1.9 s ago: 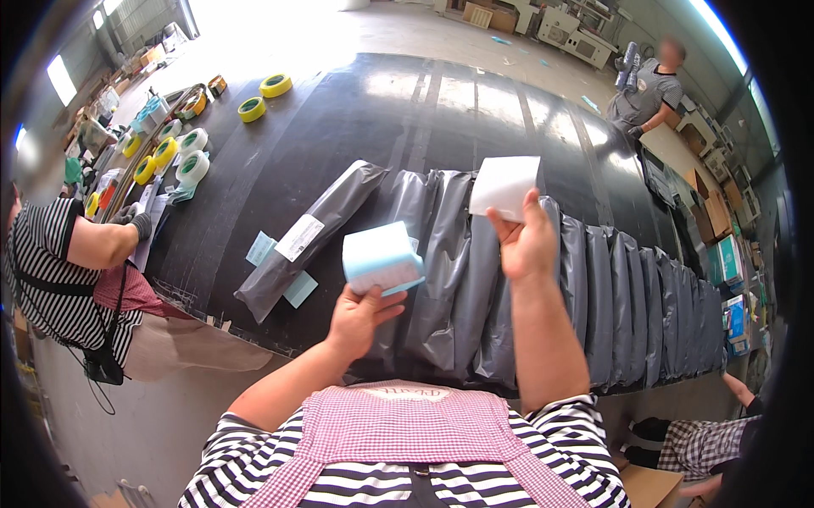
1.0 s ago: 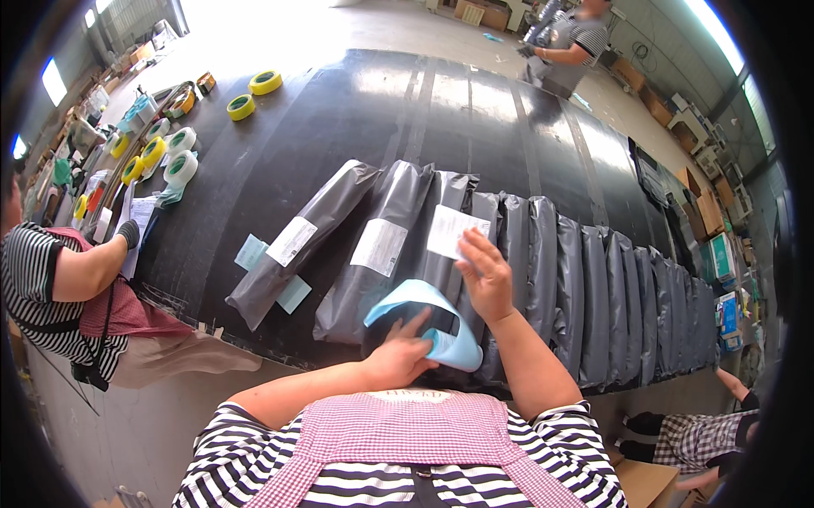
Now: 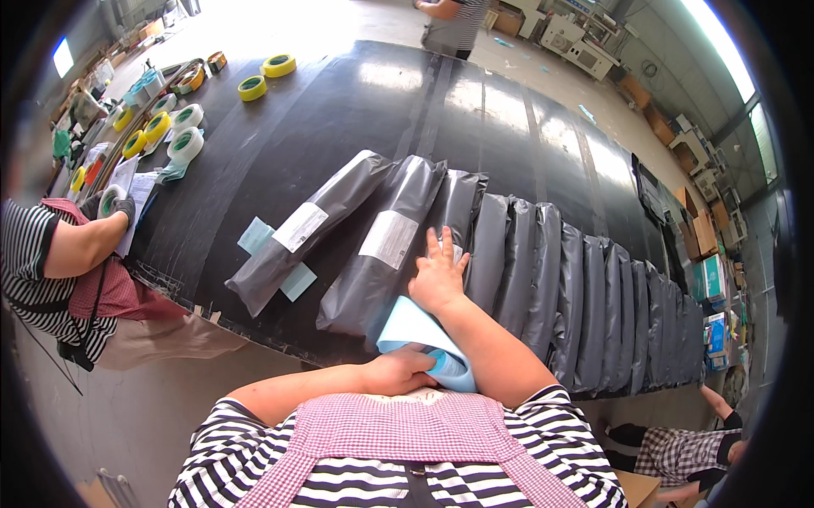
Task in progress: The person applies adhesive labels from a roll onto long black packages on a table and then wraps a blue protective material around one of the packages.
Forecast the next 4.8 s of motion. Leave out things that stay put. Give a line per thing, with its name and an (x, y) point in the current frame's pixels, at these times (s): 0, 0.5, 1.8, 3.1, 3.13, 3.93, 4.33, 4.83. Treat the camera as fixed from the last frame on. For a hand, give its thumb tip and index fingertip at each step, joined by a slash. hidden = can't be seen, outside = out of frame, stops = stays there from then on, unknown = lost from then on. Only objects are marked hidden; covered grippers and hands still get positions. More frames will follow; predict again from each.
label roll with blue backing strip: (430, 348) (434, 340) (407, 326) (394, 272) (394, 271) (449, 299) (459, 294) (456, 267)
white shipping label: (444, 255) (422, 254) (441, 276) stops
white shipping label: hidden hidden (442, 323) (475, 277) (476, 282) (525, 294) stops
white shipping label: hidden hidden hidden hidden hidden (466, 317) (551, 235) (521, 290)
left hand: (432, 383)/(424, 378) (413, 369)/(409, 359) (383, 349)/(390, 334) (379, 301)/(381, 292) (380, 301)/(382, 292) (447, 330)/(453, 325) (422, 322)/(427, 318) (441, 295)/(442, 285)
right hand: (417, 282)/(422, 259) (413, 259)/(433, 226) (462, 314)/(452, 315) (444, 317)/(445, 296) (444, 327)/(445, 305) (480, 332)/(481, 310) (580, 239)/(561, 237) (511, 315)/(515, 298)

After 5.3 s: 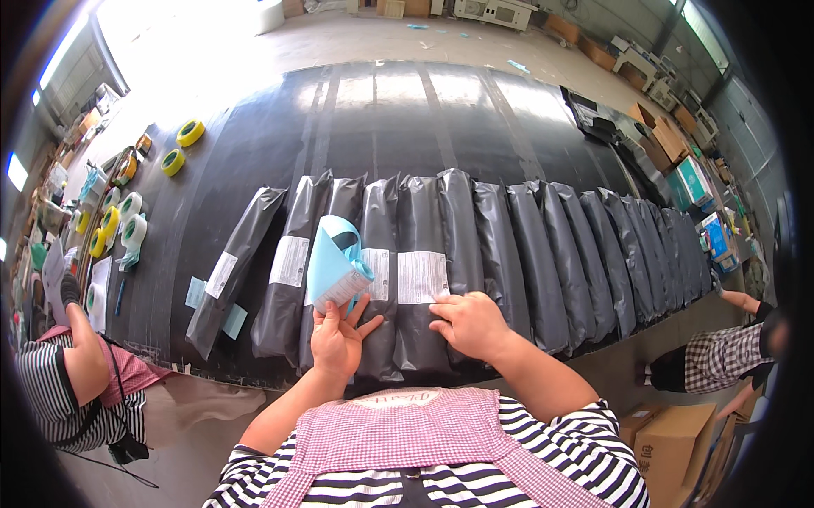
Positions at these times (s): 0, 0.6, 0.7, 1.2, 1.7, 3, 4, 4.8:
label roll with blue backing strip: (338, 265) (343, 265) (360, 261) (361, 261) (377, 257) (396, 306) (432, 323) (440, 311)
white shipping label: (422, 277) (426, 278) (424, 272) (406, 263) (422, 262) (424, 272) stops
white shipping label: hidden hidden hidden hidden hidden (405, 325) (443, 343) (464, 302)
left hand: (329, 299)/(335, 286) (334, 300)/(339, 287) (350, 297)/(355, 286) (356, 292)/(359, 284) (369, 284)/(374, 277) (397, 335)/(404, 325) (438, 367)/(448, 350) (433, 337)/(430, 327)
right hand: (435, 323)/(432, 303) (409, 309)/(413, 261) (407, 303)/(415, 252) (386, 300)/(393, 254) (408, 297)/(414, 256) (416, 351)/(424, 317) (465, 365)/(462, 362) (471, 286)/(465, 290)

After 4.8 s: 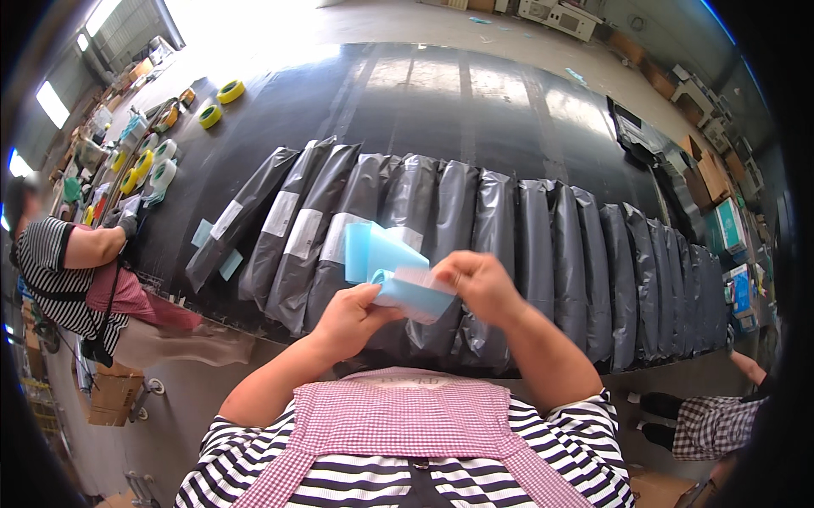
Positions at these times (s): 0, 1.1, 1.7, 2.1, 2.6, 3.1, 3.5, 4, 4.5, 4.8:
label roll with blue backing strip: (404, 287) (339, 242) (393, 250) (398, 292) (424, 290) (393, 259) (400, 257) (408, 247) (481, 270) (495, 276)
white shipping label: (421, 278) (440, 259) (450, 263) stops
white shipping label: hidden hidden (387, 276) (402, 311) (430, 304) (523, 231) (498, 263) (494, 261) (516, 263) (535, 265)
white shipping label: hidden hidden hidden hidden hidden hidden hidden hidden (501, 280) (523, 284)
left hand: (394, 312)/(394, 302) (317, 268)/(326, 268) (369, 264)/(377, 260) (396, 323)/(407, 309) (428, 319)/(427, 317) (373, 299)/(375, 297) (376, 294)/(376, 293) (390, 275)/(392, 271) (474, 273)/(477, 272) (490, 294)/(493, 280)
right hand: (439, 266)/(435, 271) (445, 269)/(445, 248) (430, 335)/(427, 313) (416, 330)/(417, 299) (453, 321)/(456, 300) (527, 258)/(526, 241) (494, 295)/(493, 278) (468, 311)/(466, 282) (511, 298)/(503, 280) (513, 302)/(512, 271)

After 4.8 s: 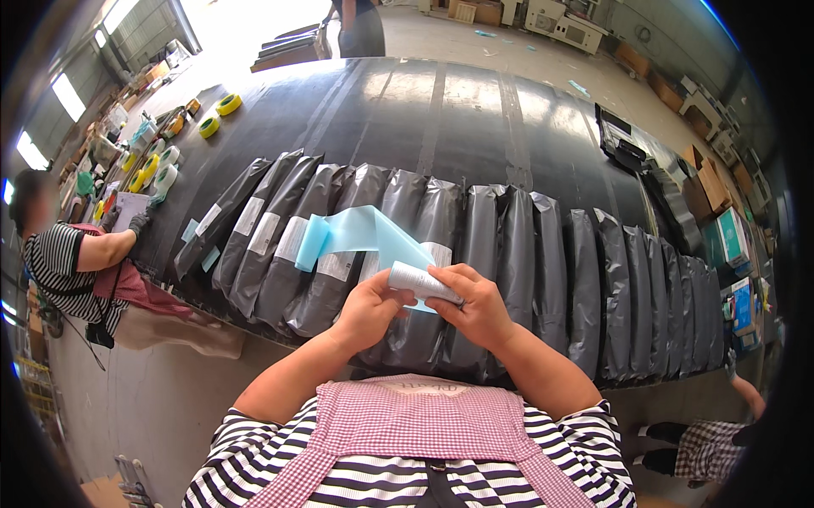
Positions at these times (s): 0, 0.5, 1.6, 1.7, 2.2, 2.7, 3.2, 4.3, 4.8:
label roll with blue backing strip: (415, 277) (427, 279) (373, 257) (376, 260) (374, 265) (384, 263) (439, 282) (402, 306) (384, 291)
white shipping label: (422, 282) (452, 260) (466, 268) (468, 267) (471, 267) (482, 268) stops
white shipping label: hidden hidden hidden hidden hidden hidden (445, 291) (399, 323) (579, 223)
left hand: (410, 294)/(416, 281) (404, 298)/(401, 289) (349, 280)/(355, 274) (353, 280)/(358, 275) (355, 288)/(359, 280) (367, 283)/(373, 278) (427, 300)/(432, 286) (389, 327)/(396, 305) (363, 316)/(368, 304)
right hand: (432, 303)/(430, 272) (469, 254)/(464, 256) (463, 264)/(463, 247) (457, 267)/(458, 248) (462, 280)/(461, 268) (449, 348)/(439, 342) (451, 310)/(457, 283) (431, 301)/(431, 303) (601, 238)/(592, 231)

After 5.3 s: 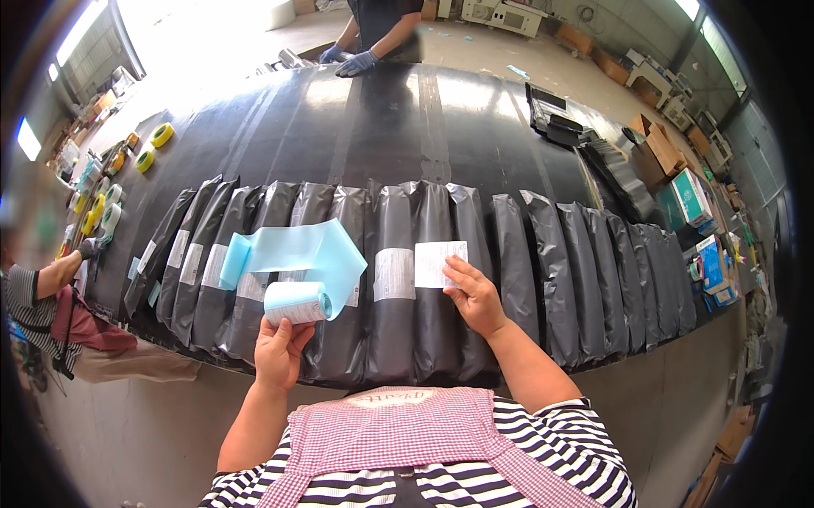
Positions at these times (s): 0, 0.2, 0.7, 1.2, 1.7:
label roll with blue backing strip: (299, 297) (301, 296) (315, 296) (390, 304) (401, 311)
white shipping label: (440, 264) (437, 272) (432, 266) (453, 280) (453, 280)
left hand: (283, 317)/(285, 305) (284, 317)/(286, 305) (297, 313)/(302, 301) (364, 294)/(376, 294) (388, 304)/(393, 292)
right hand: (446, 290)/(444, 270) (442, 299)/(439, 280) (417, 289)/(414, 259) (406, 347)/(389, 336) (418, 343)/(438, 324)

